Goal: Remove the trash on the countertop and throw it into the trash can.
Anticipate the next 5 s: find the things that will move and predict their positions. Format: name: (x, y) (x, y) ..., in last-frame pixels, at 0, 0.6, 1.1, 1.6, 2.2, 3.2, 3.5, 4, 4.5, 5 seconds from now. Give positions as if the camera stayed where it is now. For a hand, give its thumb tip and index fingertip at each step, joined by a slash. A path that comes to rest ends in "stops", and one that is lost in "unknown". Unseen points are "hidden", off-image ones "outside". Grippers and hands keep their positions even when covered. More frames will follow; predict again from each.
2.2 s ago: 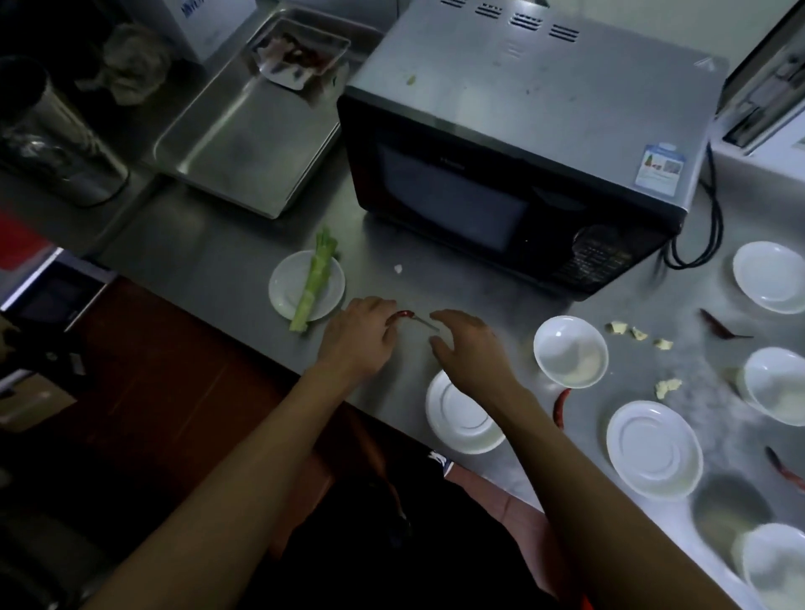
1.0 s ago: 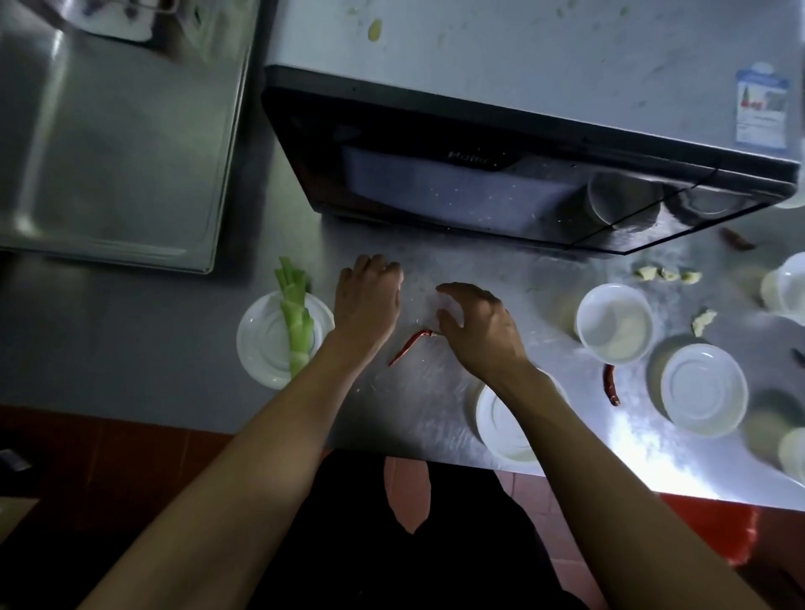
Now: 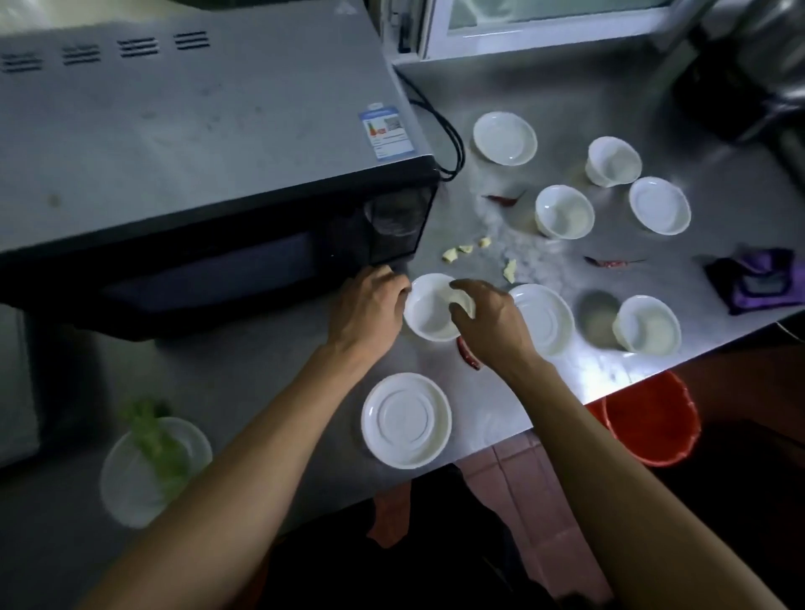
pale yellow food scrap: (450, 254) (450, 254) (464, 261) (479, 268) (647, 359) outside outside (768, 443) (718, 432) hidden
left hand: (399, 291)/(403, 293) (448, 267)/(447, 271) (444, 264)/(443, 269) (455, 280)/(457, 283) (588, 340)/(591, 340) outside outside (759, 418)/(758, 419) (709, 412)/(710, 410) (706, 416)/(698, 407)
right hand: (458, 309)/(456, 286) (472, 260)/(459, 249) (464, 267)/(451, 263) (493, 276)/(487, 266) (656, 363)/(650, 355) outside outside (777, 443)/(767, 438) (727, 436)/(717, 429) (719, 445)/(711, 435)

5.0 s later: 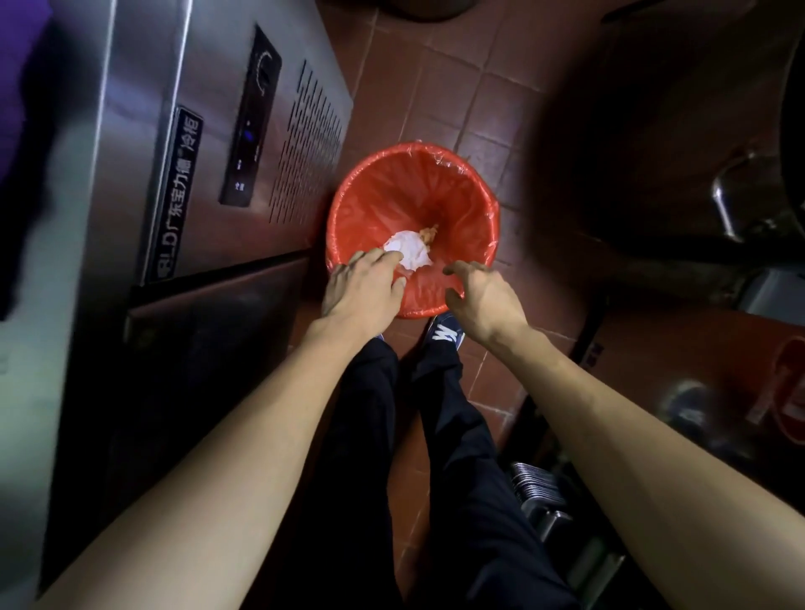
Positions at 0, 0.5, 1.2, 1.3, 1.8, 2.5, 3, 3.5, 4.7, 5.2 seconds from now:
left hand: (400, 275)/(396, 256) (401, 301)/(392, 251) outside outside outside outside outside outside outside outside
right hand: (453, 291)/(447, 269) (462, 301)/(448, 265) outside outside outside outside outside outside outside outside

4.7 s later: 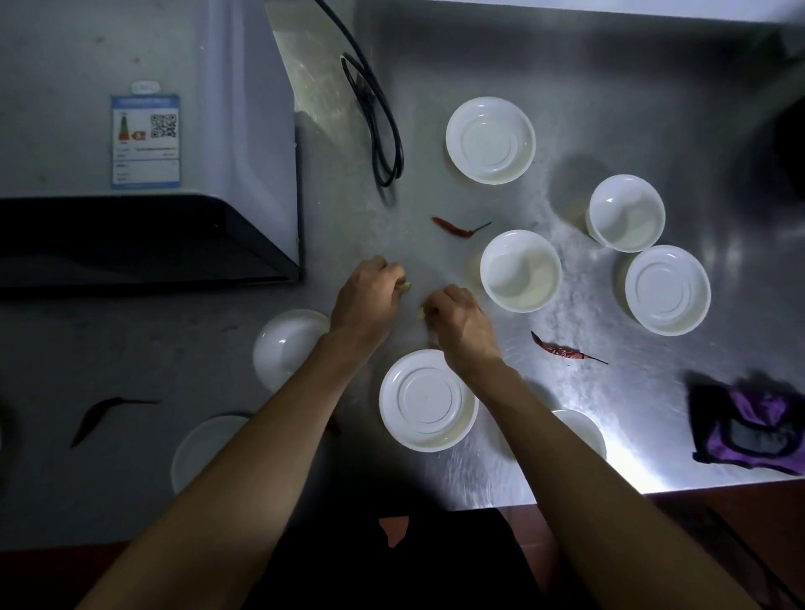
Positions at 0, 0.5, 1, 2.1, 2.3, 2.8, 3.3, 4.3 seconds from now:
pale yellow food scrap: hidden (394, 298) hidden hidden hidden (650, 531) (615, 504) hidden
pale yellow food scrap: (404, 285) (402, 299) (498, 347) outside (714, 603) (659, 541) (623, 513) hidden
long pale yellow food scrap: (424, 313) (425, 320) (547, 383) outside outside (664, 576) (629, 537) hidden
left hand: (397, 284)/(392, 290) (386, 305)/(389, 301) (490, 350)/(492, 350) outside (713, 603)/(723, 608) (657, 536)/(662, 542) (621, 516)/(626, 511) (722, 553)/(723, 532)
right hand: (438, 321)/(433, 316) (442, 324)/(436, 322) (556, 391)/(549, 386) outside outside (665, 588)/(663, 577) (628, 546)/(626, 534) (741, 596)/(731, 577)

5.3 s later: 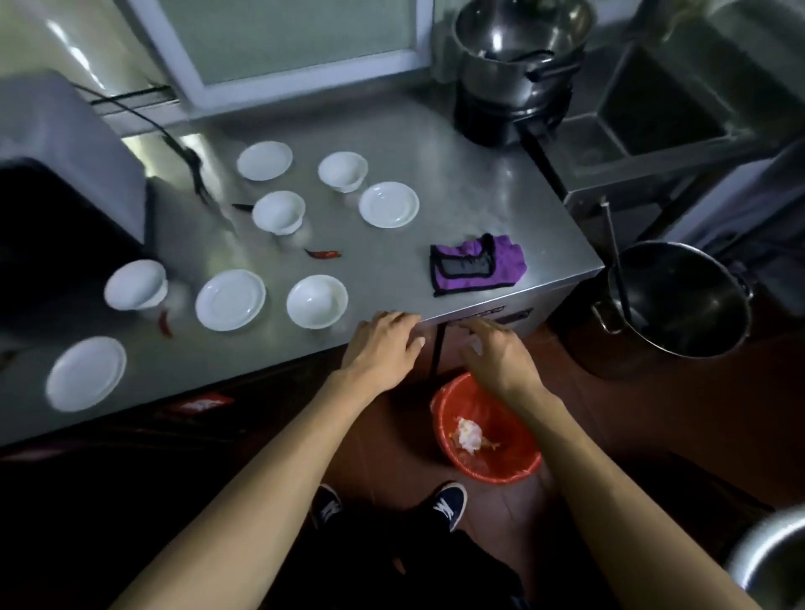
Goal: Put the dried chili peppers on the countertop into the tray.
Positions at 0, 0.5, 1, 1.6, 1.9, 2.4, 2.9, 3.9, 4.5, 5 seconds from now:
smooth dried red chili: (243, 208) (243, 208) (243, 208) (243, 208) (243, 208) (243, 208) (243, 208) (255, 204) (256, 199) (216, 191)
wrinkled dried red chili: (323, 254) (323, 254) (323, 254) (323, 254) (323, 254) (323, 254) (327, 248) (328, 231) (310, 204) (258, 189)
left hand: (421, 335)/(417, 314) (249, 347)/(245, 325) (130, 350)/(128, 324) (208, 255)/(210, 239) (245, 245)/(248, 236) (250, 237)/(256, 231) (245, 219)/(252, 215) (244, 203)/(251, 200) (248, 198)/(247, 198) (209, 194)/(207, 193)
right hand: (467, 346)/(462, 333) (301, 341)/(300, 318) (181, 341)/(181, 318) (264, 259)/(267, 246) (301, 258)/(301, 247) (316, 251)/(314, 251) (327, 241)/(323, 244) (325, 228)/(322, 227) (299, 197)/(298, 193) (250, 184)/(243, 178)

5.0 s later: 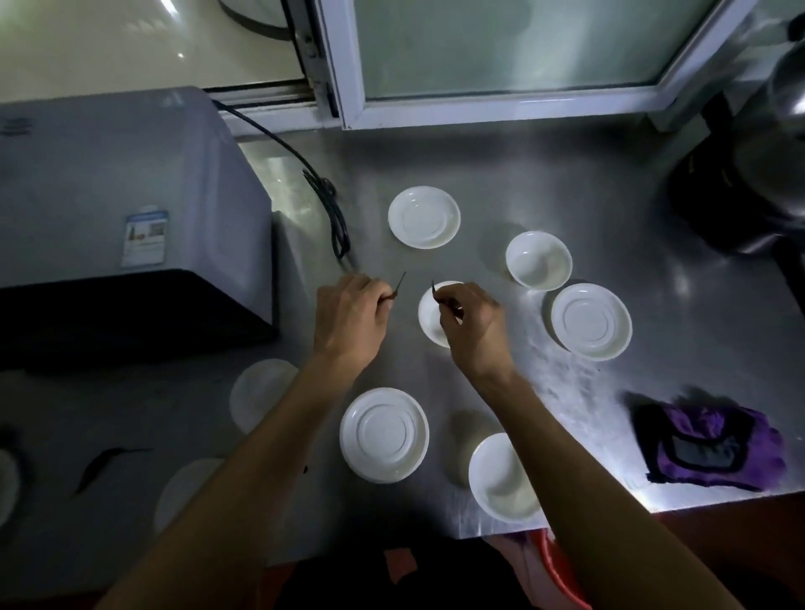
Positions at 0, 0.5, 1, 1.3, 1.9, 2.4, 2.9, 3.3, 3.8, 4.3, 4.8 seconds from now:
smooth dried red chili: (390, 296) (275, 371) outside outside outside outside outside outside outside outside outside
wrinkled dried red chili: (448, 303) (327, 357) (33, 548) outside outside outside outside outside outside outside outside
left hand: (384, 304)/(383, 303) (266, 391)/(265, 388) outside outside outside outside outside outside outside outside outside
right hand: (450, 307)/(440, 297) (326, 364)/(313, 357) (32, 560)/outside outside outside outside outside outside outside outside outside

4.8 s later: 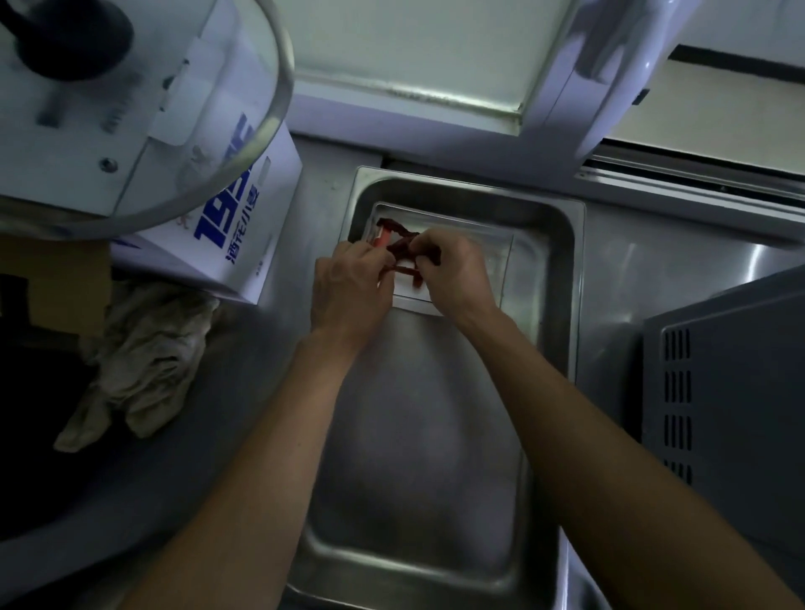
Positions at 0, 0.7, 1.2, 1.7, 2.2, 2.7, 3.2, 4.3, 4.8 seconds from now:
left hand: (388, 266)/(387, 260) (418, 310)/(408, 289) (479, 491)/(469, 438) outside outside outside outside outside outside
right hand: (426, 255)/(413, 249) (467, 302)/(460, 284) (556, 530)/(549, 495) outside outside outside outside outside outside

